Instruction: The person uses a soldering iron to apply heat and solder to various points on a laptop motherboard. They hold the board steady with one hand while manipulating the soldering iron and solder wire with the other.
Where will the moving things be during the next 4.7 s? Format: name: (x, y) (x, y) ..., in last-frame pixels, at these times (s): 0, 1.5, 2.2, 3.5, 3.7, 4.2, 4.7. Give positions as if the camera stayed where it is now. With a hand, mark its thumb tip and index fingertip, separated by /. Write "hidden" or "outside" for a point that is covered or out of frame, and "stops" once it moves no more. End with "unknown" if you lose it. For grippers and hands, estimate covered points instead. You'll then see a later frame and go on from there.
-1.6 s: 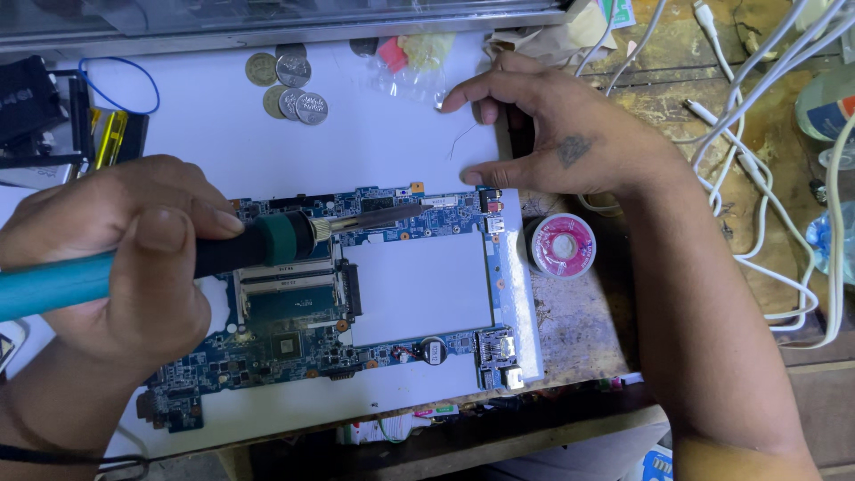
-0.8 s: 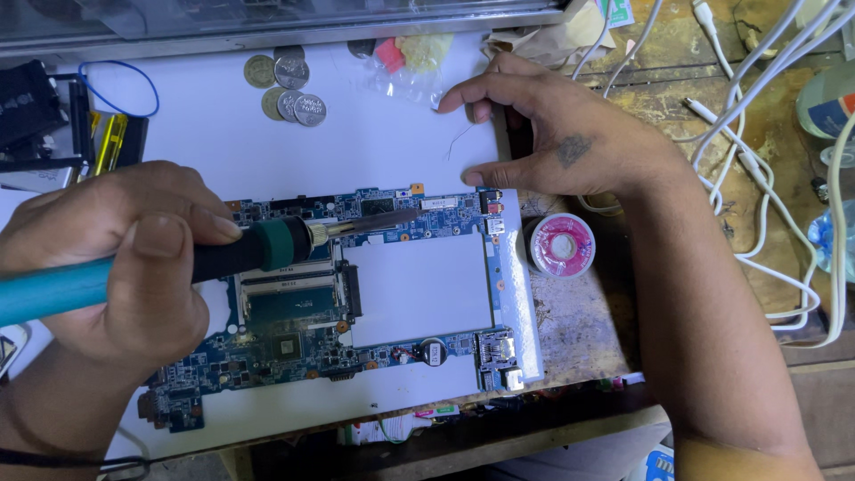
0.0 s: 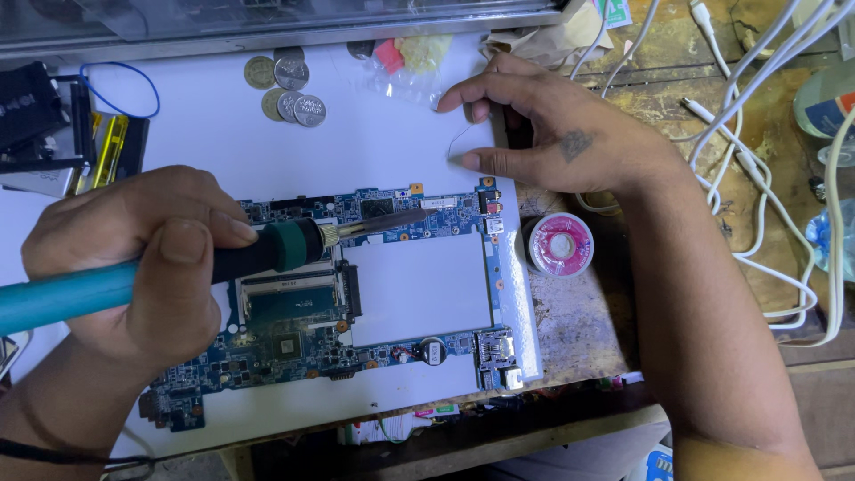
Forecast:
left hand: (195, 215)/(217, 223) (208, 212)/(223, 224) (192, 210)/(213, 214) (196, 214)/(223, 222) (204, 214)/(229, 222) (212, 209)/(232, 223) (208, 208)/(233, 215)

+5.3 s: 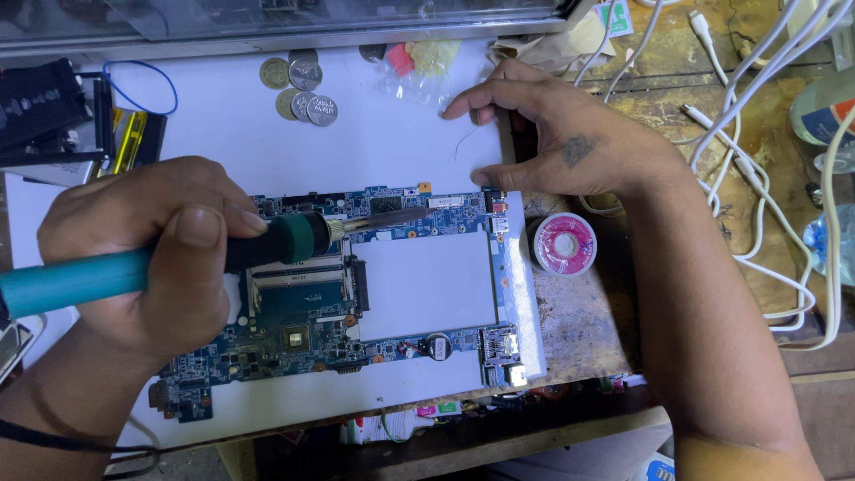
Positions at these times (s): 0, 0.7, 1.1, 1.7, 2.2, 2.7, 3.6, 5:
teal and black soldering iron: (271, 243) (268, 244) (268, 243) (277, 243) (301, 244) (300, 244) (287, 241) (273, 239)
left hand: (213, 197)/(231, 214) (207, 200)/(219, 215) (208, 201)/(221, 215) (213, 210)/(228, 221) (249, 212)/(263, 222) (249, 207)/(262, 224) (226, 203)/(243, 222) (211, 195)/(226, 223)

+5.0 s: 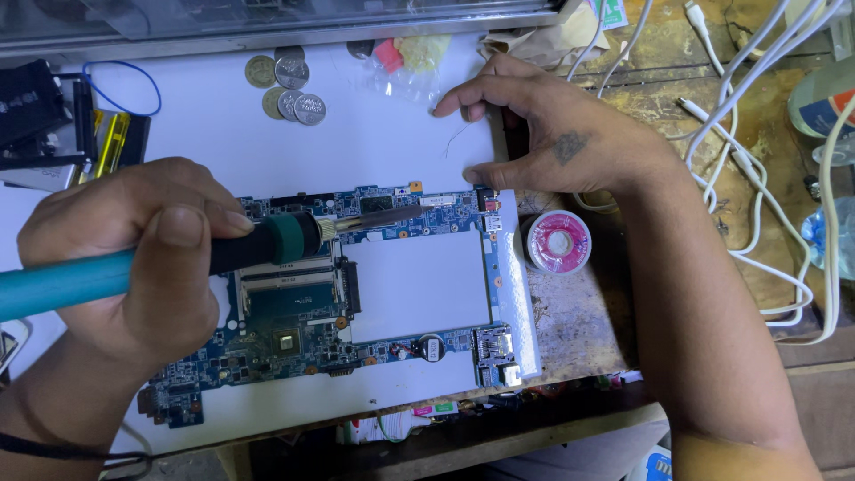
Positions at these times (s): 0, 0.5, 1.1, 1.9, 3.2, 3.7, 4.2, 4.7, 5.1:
teal and black soldering iron: (259, 243) (251, 244) (246, 240) (258, 244) (260, 246) (169, 184) (127, 144) (121, 94) (125, 115)
short thin solder wire: (453, 135) (453, 135) (453, 135) (453, 135) (453, 135) (453, 135) (466, 145) (470, 112) (474, 111)
left hand: (191, 199)/(211, 227) (178, 198)/(200, 229) (168, 196)/(197, 223) (184, 208)/(211, 227) (186, 209)/(216, 225) (48, 135)/(116, 179) outside/(102, 150) outside/(90, 112) outside/(79, 89)
right hand: (478, 186)/(441, 116) (476, 184)/(440, 115) (477, 184)/(440, 116) (478, 185)/(441, 117) (478, 185)/(442, 116) (478, 169)/(466, 135) (477, 146)/(481, 128) (481, 115)/(488, 102) (483, 109)/(492, 100)

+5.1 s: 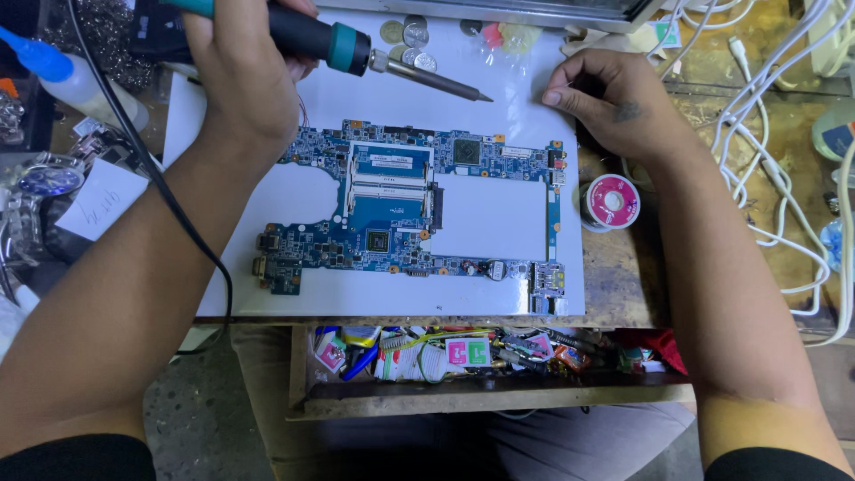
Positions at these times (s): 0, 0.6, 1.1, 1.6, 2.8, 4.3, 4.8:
teal and black soldering iron: (310, 39) (313, 51) (313, 52) (290, 43) (247, 62) (304, 103) (304, 104)
short thin solder wire: (533, 103) (537, 93) (535, 99) (513, 114) (471, 166) (448, 185) (450, 185)
left hand: outside/(287, 14) outside/(298, 39) outside/(297, 42) outside/(282, 22) outside/(229, 46) (285, 28)/(294, 94) (280, 30)/(292, 91)
right hand: (546, 95)/(552, 91) (547, 88)/(556, 93) (547, 91)/(556, 93) (540, 116)/(532, 104) (496, 165)/(502, 151) (468, 192)/(471, 179) (467, 190)/(469, 178)

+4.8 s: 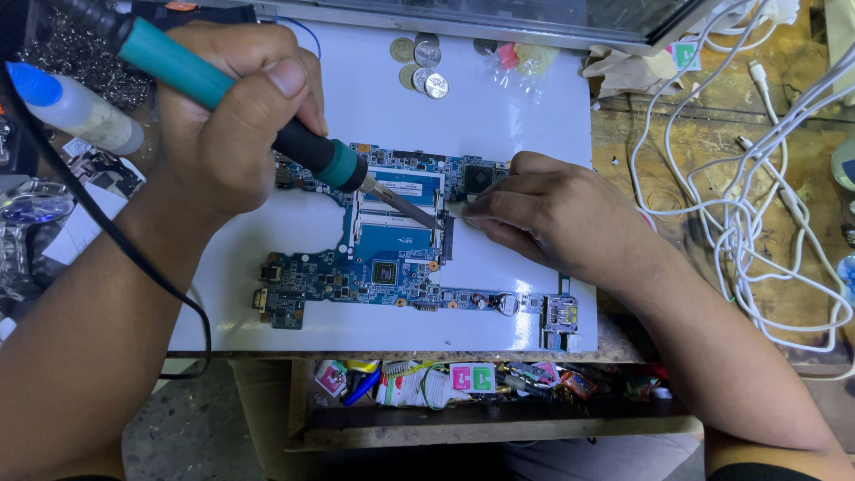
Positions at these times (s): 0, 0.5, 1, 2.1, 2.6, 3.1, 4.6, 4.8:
left hand: (285, 75)/(296, 132) (288, 77)/(296, 138) (296, 86)/(304, 135) (302, 82)/(309, 133) (302, 84)/(308, 137) (300, 80)/(302, 136) (288, 71)/(296, 123) (292, 71)/(298, 132)
right hand: (474, 228)/(477, 214) (477, 227)/(483, 212) (537, 139)/(538, 129) (564, 103)/(566, 101) stops

